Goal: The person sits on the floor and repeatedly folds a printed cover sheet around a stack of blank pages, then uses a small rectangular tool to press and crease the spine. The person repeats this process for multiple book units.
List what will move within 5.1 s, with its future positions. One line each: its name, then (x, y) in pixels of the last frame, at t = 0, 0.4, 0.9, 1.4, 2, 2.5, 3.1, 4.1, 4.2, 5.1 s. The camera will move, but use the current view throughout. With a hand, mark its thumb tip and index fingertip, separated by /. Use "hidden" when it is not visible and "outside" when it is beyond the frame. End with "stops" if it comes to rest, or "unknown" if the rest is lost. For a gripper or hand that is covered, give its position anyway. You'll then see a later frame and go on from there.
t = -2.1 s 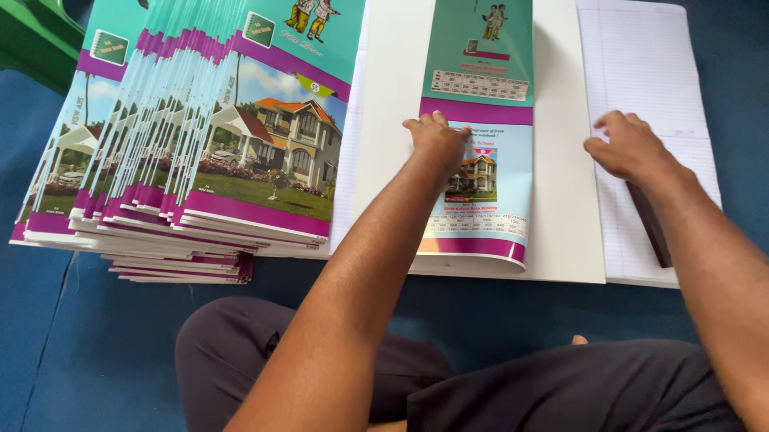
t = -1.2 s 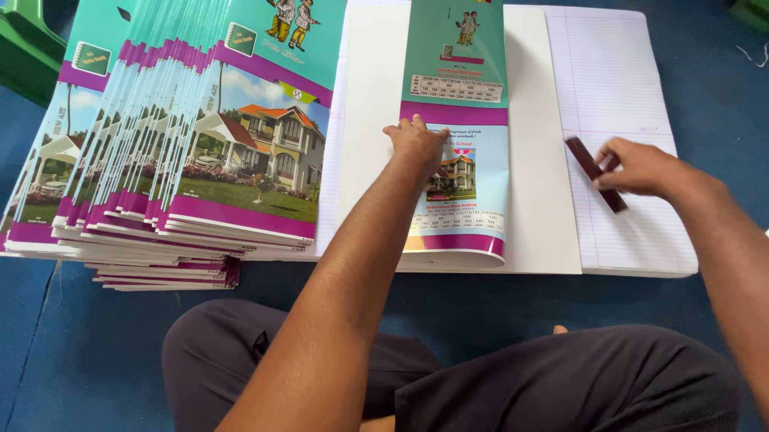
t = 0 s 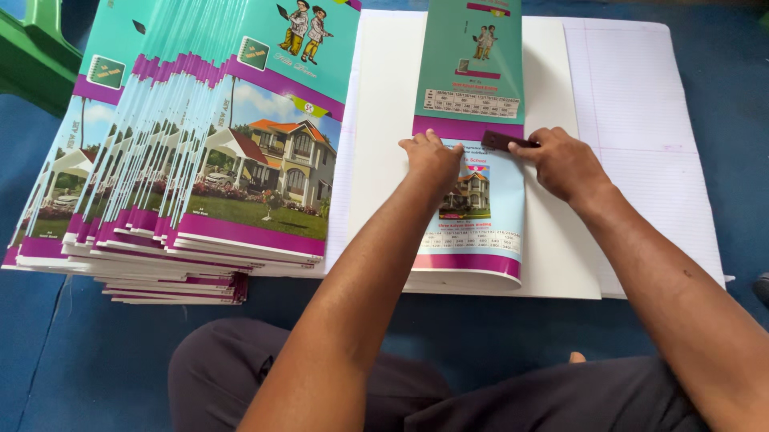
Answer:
dark brown rectangular creasing tool: (514, 144) (519, 114) (524, 85) (527, 66) (528, 47) (525, 59) (513, 102) (502, 175) (501, 183) (505, 239)
printed notebook cover with pages: (470, 132) (472, 139) (473, 147) (472, 154) (473, 162) (473, 159) (469, 142) (463, 127) (463, 127) (460, 121)
left hand: (448, 179)/(460, 145) (451, 198)/(461, 152) (459, 196)/(462, 158) (458, 206)/(461, 168) (452, 217)/(460, 176) (451, 203)/(461, 170) (442, 199)/(461, 153) (426, 200)/(454, 137) (427, 200)/(453, 136) (425, 181)/(444, 133)
right hand: (527, 152)/(509, 151) (526, 124)/(521, 125) (522, 91)/(522, 99) (523, 67)/(529, 77) (533, 56)/(534, 56) (542, 72)/(527, 60) (525, 118)/(510, 95) (525, 185)/(497, 163) (526, 190)/(498, 168) (540, 237)/(497, 215)

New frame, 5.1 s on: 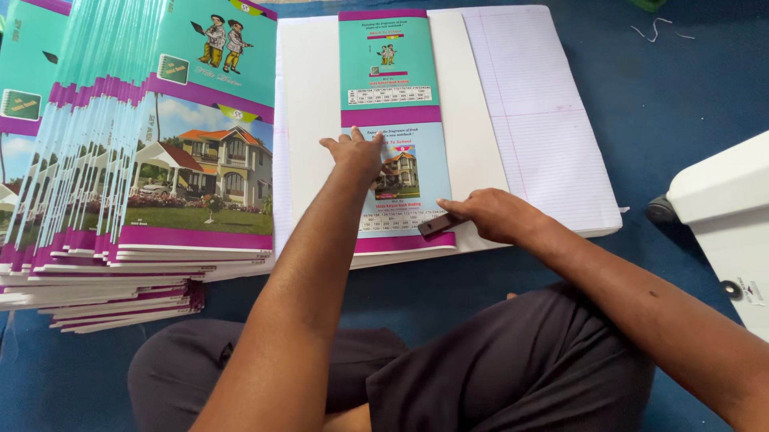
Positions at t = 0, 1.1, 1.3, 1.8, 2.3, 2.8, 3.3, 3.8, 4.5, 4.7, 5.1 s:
dark brown rectangular creasing tool: (447, 221) (465, 218) (482, 190) (541, 159) (543, 164) (546, 171) stops
printed notebook cover with pages: (393, 119) (384, 110) (384, 109) (382, 111) (374, 106) (368, 91) (343, 58) (297, 103) (229, 100) (223, 99) (218, 99)
left hand: (370, 180)/(380, 132) (378, 165)/(372, 158) (389, 169)/(386, 158) (444, 186)/(417, 149) (425, 175)/(419, 142) (410, 149)/(411, 147) (353, 108)/(358, 104) (282, 84)/(291, 77) (190, 111)/(199, 88) (177, 116)/(182, 88) (170, 133)/(166, 116)
right hand: (480, 215)/(439, 201) (482, 200)/(453, 164) (499, 185)/(482, 142) (539, 165)/(550, 134) (506, 154)/(520, 133) (472, 171)/(495, 144) (474, 170)/(499, 146) (478, 170)/(504, 157) (482, 172)/(510, 158) (484, 172)/(513, 166) (482, 175)/(507, 160)

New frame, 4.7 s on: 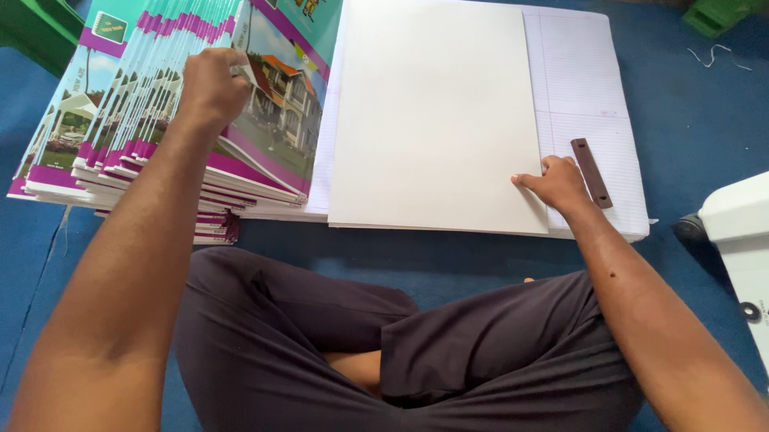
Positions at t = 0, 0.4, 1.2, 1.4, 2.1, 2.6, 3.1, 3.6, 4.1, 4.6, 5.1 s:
printed notebook cover with pages: (436, 112) (436, 112) (441, 112) (442, 108) (444, 99) (456, 106) (482, 110) (491, 109) (496, 106) (493, 92) (475, 92)
left hand: (237, 76)/(246, 52) (225, 92)/(224, 76) (259, 112)/(231, 74) (290, 123)/(270, 84) (341, 152)/(334, 158) (351, 156)/(345, 142) (384, 158)/(379, 141) (396, 162)/(391, 155) (395, 162)/(398, 161) (409, 161)/(418, 147) (437, 133)/(422, 152)
right hand: (515, 181)/(544, 180) (512, 184)/(539, 173) (516, 177)/(554, 147) (529, 166)/(548, 140) (544, 156)/(553, 128) (557, 137)/(558, 119) (577, 114)/(572, 94) (555, 126)/(561, 95) (516, 139)/(526, 107) (468, 153)/(477, 120) (439, 158)/(445, 132)

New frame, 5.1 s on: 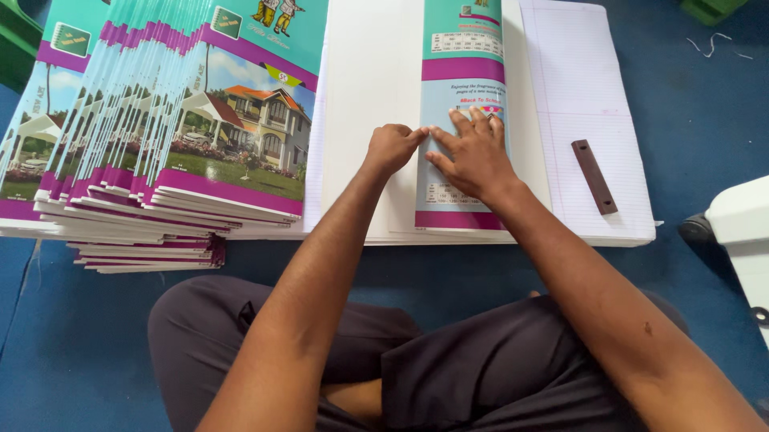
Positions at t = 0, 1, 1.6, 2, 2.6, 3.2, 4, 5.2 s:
printed notebook cover with pages: (463, 86) (455, 89) (451, 93) (452, 93) (451, 97) (449, 104) (447, 119) (447, 120)
left hand: (426, 130)/(412, 149) (409, 138)/(402, 139) (392, 144)/(383, 132) (393, 145)/(386, 136) (410, 149)/(413, 147) (421, 176)/(421, 135) (417, 183)/(427, 124) (417, 183)/(425, 125)
right hand: (429, 156)/(434, 130) (458, 120)/(480, 82) (449, 128)/(472, 87) (448, 131)/(470, 90) (445, 135)/(469, 96) (462, 121)/(474, 81) (458, 140)/(473, 104) (468, 121)/(483, 110)

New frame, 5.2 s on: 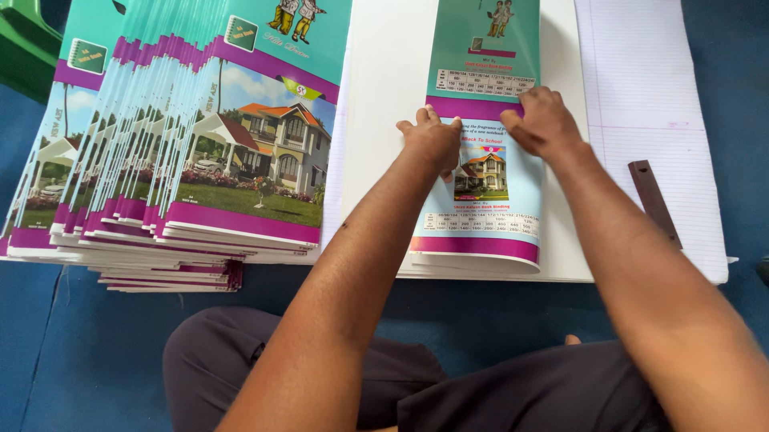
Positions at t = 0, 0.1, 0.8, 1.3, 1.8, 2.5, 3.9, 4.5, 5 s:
dark brown rectangular creasing tool: (655, 204) (655, 204) (655, 204) (658, 201) (565, 134) (541, 116) (541, 32) (545, 7) (544, 17)
printed notebook cover with pages: (483, 113) (484, 112) (484, 107) (484, 108) (485, 108) (487, 114) (493, 135) (493, 146) (491, 143)
left hand: (448, 180)/(459, 118) (447, 181)/(459, 118) (448, 175)/(460, 114) (446, 175)/(458, 114) (448, 173)/(460, 113) (447, 173)/(459, 119) (461, 190)/(463, 142) (467, 216)/(463, 154) (453, 200)/(461, 150)
right hand: (507, 114)/(523, 101) (520, 106)/(524, 102) (632, 174)/(656, 157) (648, 207)/(659, 187) (573, 153)/(565, 120) (564, 129)/(534, 116) (554, 46)/(547, 36) (564, 38)/(558, 3) (565, 43)/(548, 21)

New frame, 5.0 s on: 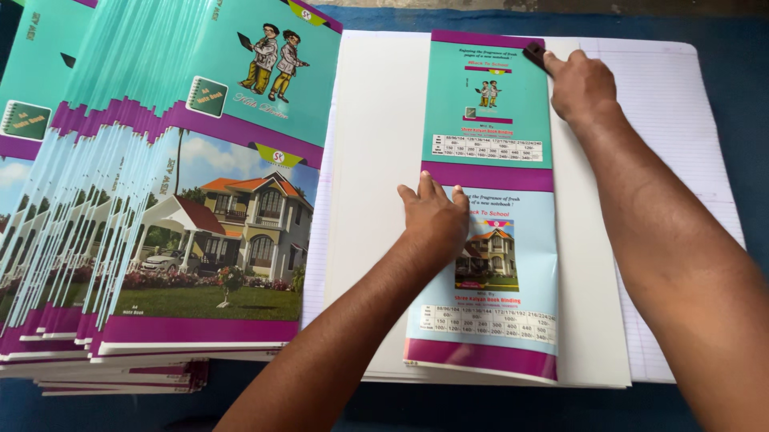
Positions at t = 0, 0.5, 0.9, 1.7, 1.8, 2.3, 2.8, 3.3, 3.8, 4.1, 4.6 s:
dark brown rectangular creasing tool: (544, 60) (541, 97) (537, 116) (530, 156) (529, 159) (525, 186) (526, 219) (522, 259) (523, 273) (525, 277) (556, 240)
printed notebook cover with pages: (488, 178) (485, 163) (484, 153) (478, 138) (480, 136) (478, 132) (477, 127) stops
left hand: (449, 236)/(457, 183) (445, 223)/(456, 169) (445, 225)/(455, 158) (450, 188)/(461, 155) (448, 184)/(459, 153) (447, 177)/(458, 146) (447, 177)/(457, 143) (445, 171)/(453, 140) (442, 175)/(448, 142) stops
right hand: (561, 73)/(544, 51) (561, 114)/(544, 87) (557, 125)/(536, 107) (549, 165)/(526, 146) (547, 169)/(524, 151) (553, 195)/(521, 177) (555, 226)/(519, 211) (554, 258)/(517, 253) (557, 274)/(519, 265) (554, 274)/(521, 268) (577, 251)/(550, 222)

